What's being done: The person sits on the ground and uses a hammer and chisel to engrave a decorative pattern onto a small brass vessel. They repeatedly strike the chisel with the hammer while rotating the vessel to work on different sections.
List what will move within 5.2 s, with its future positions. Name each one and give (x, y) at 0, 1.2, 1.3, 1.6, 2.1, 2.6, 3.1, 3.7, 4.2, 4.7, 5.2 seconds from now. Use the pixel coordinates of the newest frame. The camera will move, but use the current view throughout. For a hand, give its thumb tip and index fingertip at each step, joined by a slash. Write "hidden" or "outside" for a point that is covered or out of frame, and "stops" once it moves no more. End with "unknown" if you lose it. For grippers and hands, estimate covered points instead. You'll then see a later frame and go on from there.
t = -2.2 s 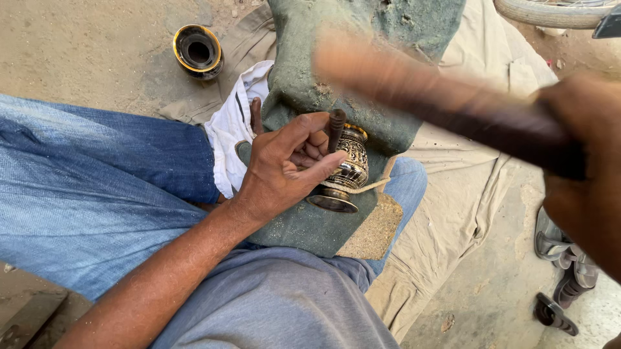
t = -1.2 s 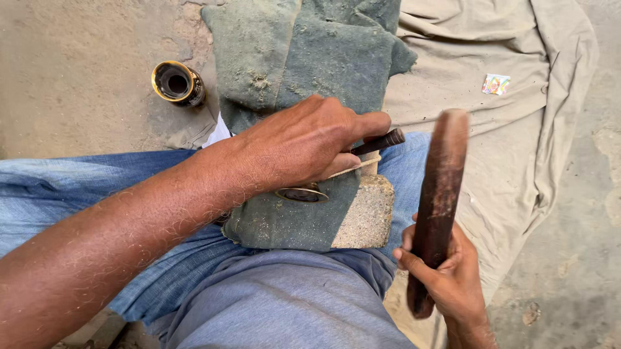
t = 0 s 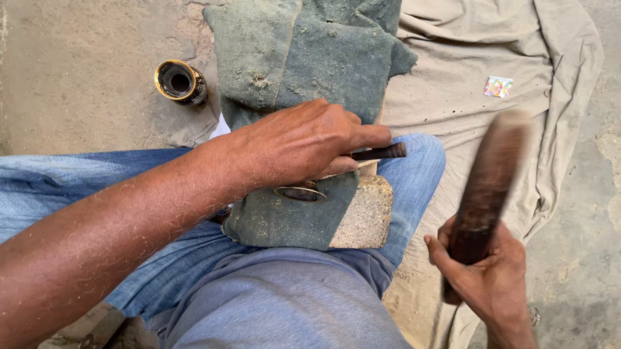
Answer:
dark wooden mallet stick: (482, 202) (484, 219) (463, 222) (489, 219) (439, 218) (460, 186) (461, 184) (476, 204) (481, 207) (509, 207) (471, 211)
dark metal chisel: (374, 153) (376, 161) (377, 162) (376, 163) (376, 165) (362, 141) (366, 141) (372, 148) (375, 152) (377, 154) (377, 158)
left hand: (358, 174)/(384, 142) (351, 179)/(389, 148) (351, 180)/(390, 151) (351, 180)/(392, 153) (353, 180)/(398, 154) (351, 163)/(364, 125) (353, 165)/(376, 126) (355, 171)/(386, 131) (356, 174)/(395, 134) (357, 177)/(397, 138) (360, 178)/(397, 142)
right hand: (425, 237)/(446, 226) (414, 244)/(434, 241) (414, 250)/(435, 247) (423, 247)/(441, 241) (418, 257)/(436, 249) (441, 235)/(464, 218) (454, 230)/(481, 211) (446, 237)/(466, 230) (439, 242)/(462, 230) (439, 240)/(458, 233) (436, 247)/(456, 240)

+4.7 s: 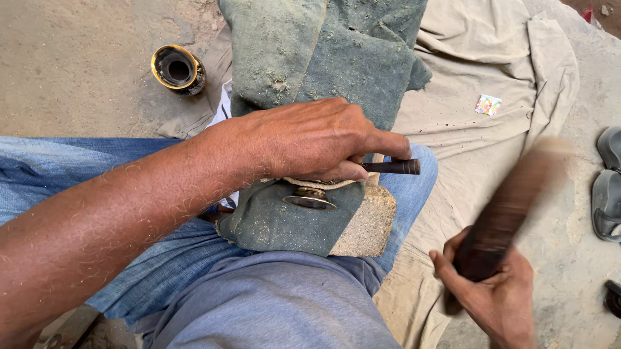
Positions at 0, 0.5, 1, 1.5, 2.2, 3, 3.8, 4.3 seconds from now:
dark wooden mallet stick: (499, 223) (461, 224) (547, 193) (521, 153) (475, 176) (503, 193) (548, 197) (510, 140)
dark metal chisel: (386, 167) (386, 170) (360, 129) (369, 141) (376, 150) (380, 156) (382, 161) (361, 139)
left hand: (364, 187)/(407, 153) (367, 189)/(407, 156) (352, 159)/(360, 121) (357, 164)/(373, 121) (361, 173)/(385, 132) (361, 180)/(394, 140) (363, 183)/(404, 146) (351, 162)/(361, 118)
right hand: (431, 250)/(448, 245) (426, 256)/(446, 250) (475, 240)/(511, 211) (504, 199)/(517, 183) (488, 217)/(501, 195) (486, 214)/(507, 203) (482, 225)/(505, 208) (522, 187)/(538, 164)

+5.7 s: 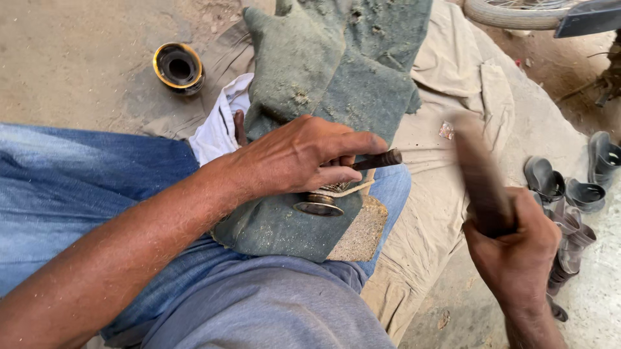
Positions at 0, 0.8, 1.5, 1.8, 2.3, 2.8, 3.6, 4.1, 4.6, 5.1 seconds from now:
dark wooden mallet stick: (483, 182) (458, 191) (479, 134) (505, 127) (452, 171) (483, 167) (456, 177) (527, 176) (470, 106) (461, 128)
dark metal chisel: (373, 162) (376, 166) (352, 145) (351, 144) (357, 150) (360, 155) (365, 159) (357, 138) (335, 134) (339, 140)
left hand: (359, 183)/(385, 147) (361, 184)/(391, 150) (346, 169)/(353, 130) (347, 171)/(356, 131) (347, 174)/(361, 132) (349, 177)/(370, 139) (353, 177)/(378, 141) (350, 169)/(367, 131) (335, 162)/(333, 120) (337, 167)/(342, 129)
right hand: (475, 216)/(488, 206) (478, 215)/(491, 214) (504, 179)/(516, 161) (492, 184)/(505, 157) (489, 197)/(506, 180) (486, 200)/(501, 185) (484, 205)/(499, 197) (482, 203)/(501, 192) (513, 168)/(520, 141) (495, 190)/(503, 157)

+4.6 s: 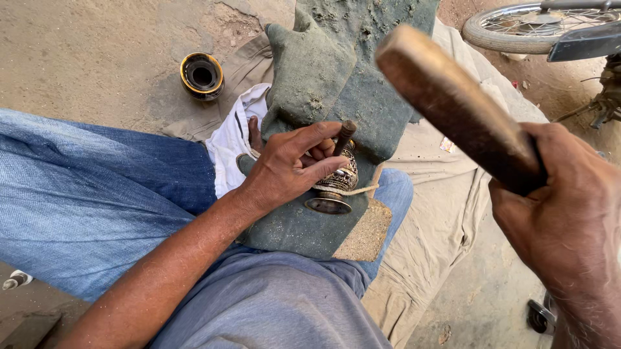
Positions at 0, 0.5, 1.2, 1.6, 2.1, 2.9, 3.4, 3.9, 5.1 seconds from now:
dark wooden mallet stick: (468, 116) (460, 137) (434, 172) (434, 174) (448, 166) (470, 181) (476, 261) (426, 227) (433, 197)
dark metal chisel: (343, 140) (347, 145) (347, 155) (349, 157) (353, 157) (360, 158) (391, 161) (379, 178) (377, 172)
left hand: (342, 167)/(341, 127) (344, 171)/(349, 135) (342, 174)/(354, 140) (343, 174)/(357, 140) (345, 177)/(360, 145) (348, 176)/(370, 145) (374, 184)/(396, 153) (358, 192)/(390, 173) (356, 187)/(386, 163)
right hand: (508, 173)/(513, 148) (492, 195)/(499, 164) (476, 203)/(484, 178) (478, 203)/(490, 182) (476, 203)/(488, 189) (471, 204)/(488, 192) (402, 229)/(433, 227) (375, 245)/(393, 230) (413, 224)/(426, 208)

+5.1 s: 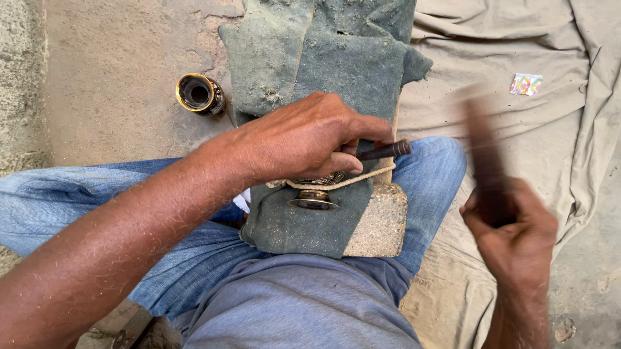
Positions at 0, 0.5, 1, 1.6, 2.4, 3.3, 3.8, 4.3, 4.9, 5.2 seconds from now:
dark wooden mallet stick: (487, 165) (563, 156) (519, 154) (579, 176) (598, 157) (613, 46) (565, 44) (595, 180) (491, 188) (554, 205)
dark metal chisel: (380, 152) (372, 141) (373, 138) (365, 140) (352, 135) (339, 140) (335, 138) (371, 124) (375, 146) (276, 64)
left hand: (357, 175)/(391, 140) (356, 165)/(380, 131) (354, 166)/(374, 130) (350, 168)/(372, 127) (343, 168)/(360, 124) (334, 169)/(349, 128) (328, 167)/(336, 125) (357, 159)/(371, 117) (360, 169)/(387, 132) (300, 127)/(307, 92)
right hand: (463, 203)/(478, 181) (488, 197)/(509, 173) (494, 182)/(506, 153) (515, 180)/(544, 157) (520, 161)/(557, 141) (525, 152)/(551, 130) (520, 156)/(535, 122) (496, 199)/(542, 171) (474, 235)/(501, 212) (487, 208)/(508, 199)

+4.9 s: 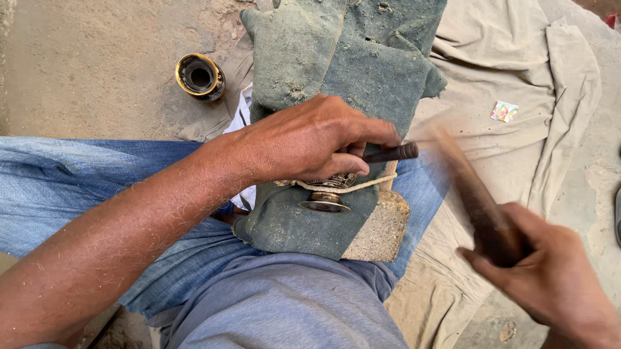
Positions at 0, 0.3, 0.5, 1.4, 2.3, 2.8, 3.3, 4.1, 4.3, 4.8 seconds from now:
dark wooden mallet stick: (477, 204) (527, 224) (414, 226) (404, 219) (495, 225) (456, 197) (442, 196) (414, 211) (484, 213) (446, 207)
dark metal chisel: (388, 155) (318, 63) (318, 230) (273, 227) (351, 157) (368, 163) (366, 158) (368, 167) (371, 163) (377, 163)
engraved brass vessel: (331, 179) (331, 179) (331, 179) (323, 164) (360, 136) stops
left hand: (370, 175)/(401, 143) (332, 129)/(345, 96) (321, 221)/(338, 196) (303, 203)/(298, 191) (350, 179)/(360, 149) (351, 180)/(365, 152) (349, 178)/(366, 147) (351, 183)/(372, 154) (358, 184)/(365, 160) (358, 181)/(372, 155)
right hand: (458, 245)/(484, 227) (470, 221)/(487, 214) (396, 227)/(402, 212) (386, 220)/(391, 204) (415, 258)/(434, 223) (424, 247)/(453, 228) (437, 238)/(458, 222) (416, 250)/(439, 239) (422, 254)/(440, 239) (421, 249)/(441, 231)

